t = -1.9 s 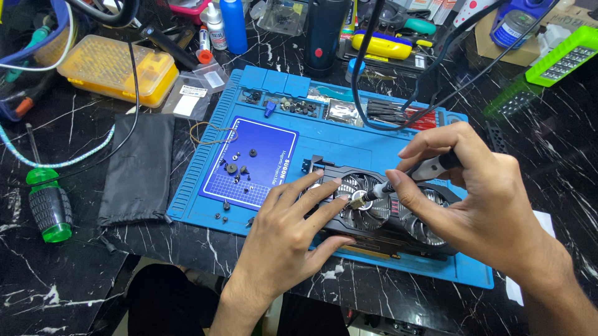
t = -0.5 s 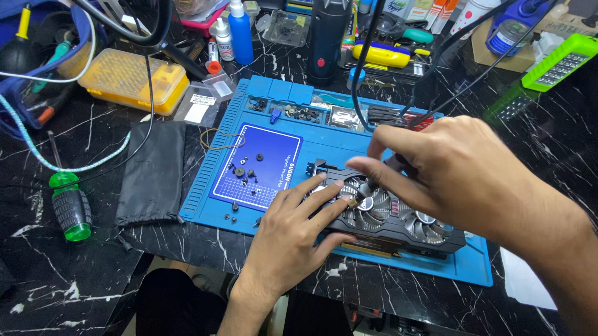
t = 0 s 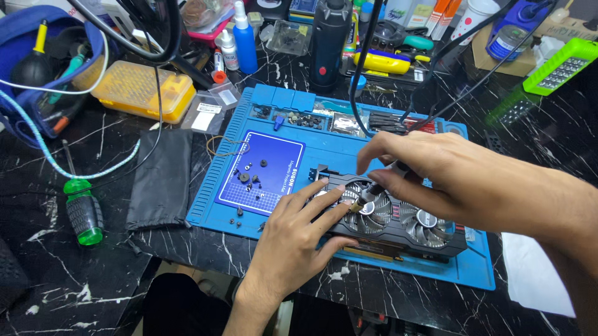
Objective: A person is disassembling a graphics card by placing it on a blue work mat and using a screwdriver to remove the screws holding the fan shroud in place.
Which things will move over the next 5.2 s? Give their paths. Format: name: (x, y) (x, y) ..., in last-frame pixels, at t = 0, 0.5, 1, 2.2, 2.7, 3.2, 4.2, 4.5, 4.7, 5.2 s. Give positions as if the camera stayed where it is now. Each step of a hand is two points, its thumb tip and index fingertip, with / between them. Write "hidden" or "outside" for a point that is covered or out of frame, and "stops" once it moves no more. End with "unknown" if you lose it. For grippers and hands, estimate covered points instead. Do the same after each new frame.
black and silver precision screwdriver: (391, 176) (392, 175) (396, 176) (384, 169) (387, 174) (380, 176) (380, 174) (374, 170) (375, 174) (362, 180)
left hand: (354, 242)/(350, 202) (352, 242)/(350, 202) (352, 241)/(351, 200) (374, 189)/(386, 185) (376, 188)/(384, 185) (376, 189)/(367, 196) (376, 194)/(382, 181) (374, 188)/(365, 184) (376, 186)/(358, 199) (369, 191)/(372, 185)
right hand: (379, 183)/(362, 173) (374, 177)/(364, 166) (370, 176)/(382, 169) (364, 183)/(346, 158) (358, 178)/(374, 152) (367, 192)/(347, 159) (367, 190)/(346, 156) (358, 187)/(345, 143) (345, 181)/(363, 152) (351, 189)/(334, 166)

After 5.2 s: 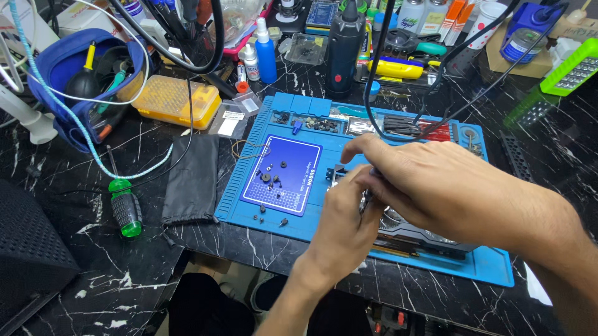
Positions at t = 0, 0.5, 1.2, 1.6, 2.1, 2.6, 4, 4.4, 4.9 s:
black and silver precision screwdriver: (377, 175) (387, 163) (391, 167) (396, 161) (391, 164) (393, 173) (391, 165) (395, 161) (398, 163)
left hand: (384, 185)/(386, 180) (380, 181)/(393, 169) (388, 172)/(368, 196) (389, 186)/(402, 170) (392, 183)/(384, 175) (396, 180)/(372, 186) (390, 182)/(375, 172) (382, 183)/(391, 162) (342, 174)/(354, 164)
right hand: (367, 183)/(351, 162) (375, 178)/(370, 140) (376, 173)/(371, 145) (388, 176)/(374, 148) (376, 176)/(375, 134) (378, 182)/(366, 153) (359, 176)/(370, 139) (385, 173)/(375, 139) (382, 175)/(380, 155)

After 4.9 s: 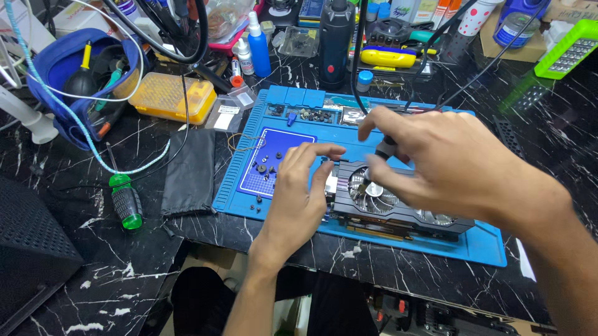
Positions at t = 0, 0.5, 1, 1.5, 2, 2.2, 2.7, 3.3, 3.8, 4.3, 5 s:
black and silver precision screwdriver: (386, 149) (383, 157) (388, 162) (390, 163) (398, 163) (427, 161) (454, 141) (446, 155) (447, 162) (439, 162) (431, 168)
left hand: (332, 162)/(345, 152) (345, 197)/(347, 178) (369, 217)/(362, 186) (369, 216)/(362, 187) (370, 218)/(362, 187) (369, 219)/(360, 186) (377, 222)/(365, 187) (377, 220)/(369, 203) (368, 191)/(360, 173) (365, 179)/(364, 171) (367, 182)/(367, 172)
right hand: (371, 162)/(369, 143) (391, 170)/(370, 149) (374, 166)/(375, 146) (388, 183)/(373, 153) (395, 174)/(393, 150) (432, 166)/(435, 144) (472, 130)/(494, 128) (465, 141)/(479, 141) (464, 143)/(472, 143) (456, 152)/(465, 146) (444, 172)/(457, 152)

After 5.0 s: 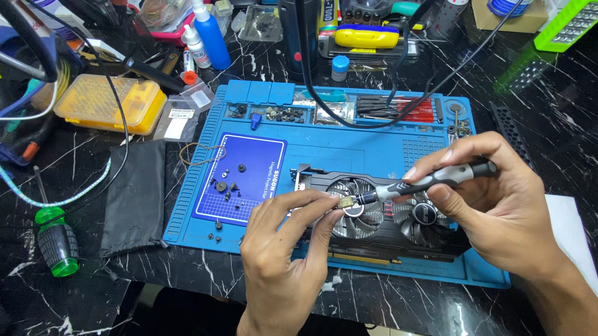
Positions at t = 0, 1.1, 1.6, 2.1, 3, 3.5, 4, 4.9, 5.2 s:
black and silver precision screwdriver: (418, 185) (443, 188) (441, 193) (436, 193) (394, 188) (406, 186) (410, 187) (401, 198) (399, 193)
left hand: (338, 212)/(337, 199) (372, 249)/(357, 229) (371, 249)/(359, 225) (369, 250)/(358, 223) (367, 254)/(356, 229) (370, 258)/(354, 225) (395, 205)/(415, 199) (403, 197)/(376, 235) (397, 200)/(386, 195)
right hand: (434, 191)/(449, 164) (449, 190)/(467, 146) (445, 200)/(463, 158) (436, 194)/(454, 157) (366, 176)/(394, 157) (384, 181)/(397, 159) (394, 206)/(387, 181) (365, 192)/(389, 159) (368, 187)/(382, 166)

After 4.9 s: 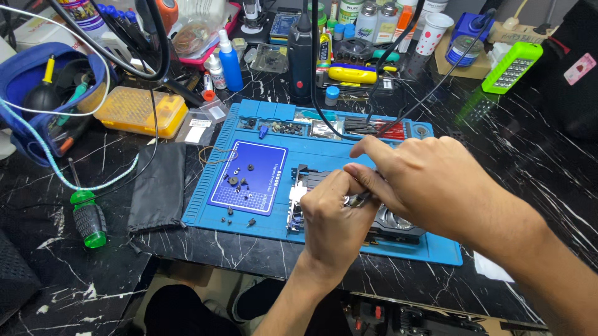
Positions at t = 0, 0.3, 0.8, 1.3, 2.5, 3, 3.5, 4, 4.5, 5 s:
black and silver precision screwdriver: (377, 179) (376, 175) (377, 172) (381, 170) (374, 165) (373, 167) (370, 159) (360, 170) (378, 167) (370, 173)
left hand: (378, 176)/(360, 202) (374, 179)/(366, 174) (376, 183)/(382, 177) (378, 176)/(366, 189) (375, 178)/(363, 180) (371, 175)/(358, 174) (365, 179)/(372, 171) (363, 167)/(347, 170) (373, 185)/(377, 174) (373, 181)/(369, 157)
right hand: (353, 175)/(369, 155) (354, 171)/(365, 159) (371, 185)/(360, 163) (359, 168)/(379, 148) (358, 169)/(371, 139) (356, 170)/(359, 156) (362, 175)/(347, 144) (343, 176)/(352, 153) (371, 185)/(361, 156) (362, 179)/(358, 152)

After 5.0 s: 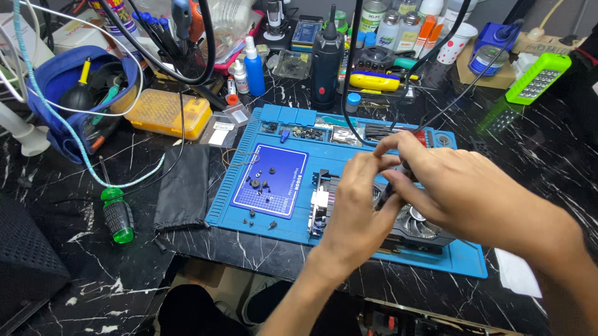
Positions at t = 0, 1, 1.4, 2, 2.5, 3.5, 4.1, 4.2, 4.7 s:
black and silver precision screwdriver: (397, 179) (406, 169) (407, 171) (410, 173) (410, 181) (418, 180) (447, 193) (445, 195) (440, 199)
left hand: (400, 188)/(396, 164) (402, 186)/(393, 177) (400, 187)/(405, 181) (406, 192)/(393, 179) (383, 222)/(381, 194) (371, 236)/(368, 217) (372, 237)/(370, 206) (372, 239)/(367, 208) (372, 237)/(366, 216)
right hand: (389, 185)/(385, 158) (380, 178)/(388, 157) (388, 180)/(384, 160) (387, 183)/(388, 164) (406, 188)/(395, 170) (423, 195)/(406, 170) (454, 193)/(465, 180) (450, 197)/(459, 186) (443, 203)/(454, 193)

